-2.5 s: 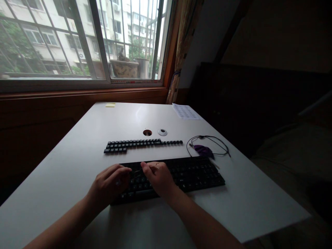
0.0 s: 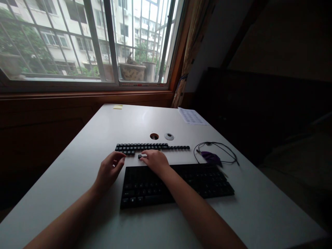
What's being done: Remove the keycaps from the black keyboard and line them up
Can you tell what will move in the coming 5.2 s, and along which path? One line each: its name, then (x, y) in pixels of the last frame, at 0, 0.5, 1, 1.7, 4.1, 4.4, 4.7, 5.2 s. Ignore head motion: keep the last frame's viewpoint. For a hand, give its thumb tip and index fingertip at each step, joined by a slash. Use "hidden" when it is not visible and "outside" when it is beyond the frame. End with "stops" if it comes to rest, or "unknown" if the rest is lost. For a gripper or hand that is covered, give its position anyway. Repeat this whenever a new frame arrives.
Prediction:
black keycap: (140, 157) (138, 155) (136, 154) (133, 153) (136, 153) stops
left hand: (124, 158)/(125, 158) (124, 158)/(125, 157) (124, 158)/(125, 157) (128, 162)/(130, 155) (131, 161)/(133, 152) (130, 160)/(131, 150) (127, 160)/(129, 151) (127, 161)/(129, 152)

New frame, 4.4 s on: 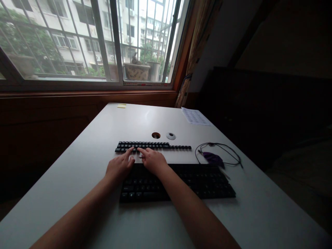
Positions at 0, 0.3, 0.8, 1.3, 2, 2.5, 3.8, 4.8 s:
wire keycap puller: (142, 157) (142, 158) (142, 158) (142, 158) (143, 156) (157, 139) (165, 163) (165, 162)
left hand: (131, 157)/(132, 148) (128, 157)/(130, 149) (129, 158)/(131, 150) (128, 158)/(131, 149) (120, 153)/(121, 150) (126, 158)/(125, 159) (130, 164)/(130, 165) (130, 163)/(130, 166)
right hand: (143, 157)/(139, 148) (143, 158)/(139, 148) (143, 157)/(139, 148) (143, 158)/(139, 148) (144, 157)/(141, 146) (157, 142)/(155, 141) (162, 161)/(164, 167) (161, 166)/(161, 165)

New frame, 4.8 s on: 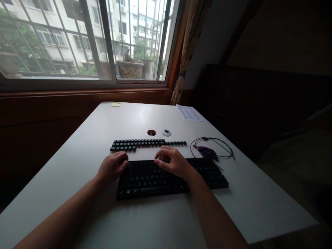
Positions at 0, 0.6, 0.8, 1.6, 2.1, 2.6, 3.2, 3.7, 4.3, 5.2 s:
wire keycap puller: (160, 158) (160, 157) (160, 157) (158, 155) (158, 157) (160, 159) (161, 160) (157, 163) (160, 160) (162, 156)
right hand: (156, 161)/(157, 161) (169, 143)/(169, 150) (169, 143)/(170, 149) (161, 155)/(159, 149) (159, 152)/(158, 152) (162, 150)/(161, 152) (165, 150)/(165, 152) (157, 160)/(157, 160) (163, 151)/(163, 152) (168, 146)/(168, 148)

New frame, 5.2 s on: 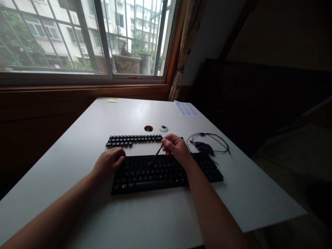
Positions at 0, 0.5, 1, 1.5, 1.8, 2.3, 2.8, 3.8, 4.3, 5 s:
wire keycap puller: (158, 151) (149, 153) (147, 154) (147, 153) (146, 150) (145, 149) (144, 150) (144, 150) (143, 151) (141, 152)
black keycap: (150, 164) (139, 164) (137, 164) (136, 160) (131, 156) (131, 155) (130, 154) (132, 154) (130, 155) (128, 153)
left hand: (123, 156)/(124, 158) (134, 167)/(139, 161) (134, 166)/(139, 162) (133, 164)/(136, 161) (129, 160)/(131, 158) (130, 159)/(134, 154) (130, 157)/(133, 156) (132, 158)/(134, 155) (130, 157)/(134, 153) (129, 154)/(132, 152)
right hand: (164, 140)/(164, 143) (157, 144)/(157, 146) (155, 145)/(155, 146) (158, 143)/(157, 145) (158, 143)/(158, 145) (156, 144)/(157, 146) (155, 145)/(155, 146) (155, 147)/(155, 148) (154, 148)/(154, 149) (152, 147)/(152, 148)

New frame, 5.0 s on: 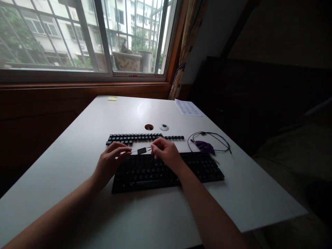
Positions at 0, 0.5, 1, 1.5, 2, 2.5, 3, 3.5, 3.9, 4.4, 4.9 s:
wire keycap puller: (142, 151) (144, 150) (150, 145) (153, 146) (154, 146) (153, 149) (152, 150) (151, 150) (153, 152) (148, 156) (145, 159)
black keycap: (128, 152) (126, 150) (127, 148) (127, 149) (129, 151) (129, 152) (130, 152) (131, 152) (132, 154) (133, 158) (135, 159)
left hand: (129, 153)/(132, 151) (127, 150)/(128, 148) (128, 152)/(127, 146) (128, 153)/(128, 147) (129, 154)/(130, 148) (131, 156)/(131, 149) (131, 157)/(132, 150) (131, 156)/(132, 149) (132, 158)/(131, 154) (133, 163)/(131, 153) (134, 163)/(134, 154)
right hand: (152, 146)/(153, 148) (154, 145)/(154, 147) (155, 144)/(155, 144) (157, 142)/(156, 142) (160, 138)/(159, 140) (155, 143)/(155, 143) (152, 146)/(152, 145) (151, 147)/(151, 147) (154, 146)/(152, 146) (141, 158)/(140, 156) (138, 163)/(137, 158)

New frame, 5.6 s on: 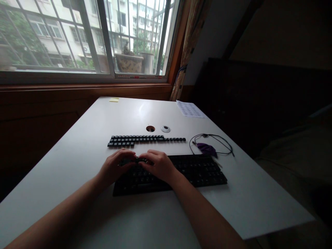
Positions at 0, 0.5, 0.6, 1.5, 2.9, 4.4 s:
wire keycap puller: (147, 161) (145, 160) (145, 160) (142, 147) (142, 151) (139, 150)
black keycap: (137, 160) (138, 160) (137, 159) (138, 148) (137, 146) (136, 144)
left hand: (135, 163)/(135, 156) (134, 162)/(136, 157) (134, 162)/(136, 156) (112, 143)/(113, 144) (110, 143)/(111, 143) (126, 150)/(128, 144)
right hand: (140, 164)/(139, 159) (141, 163)/(139, 157) (141, 163)/(139, 157) (141, 151)/(139, 147) (142, 151)/(137, 146) (137, 150)/(134, 142)

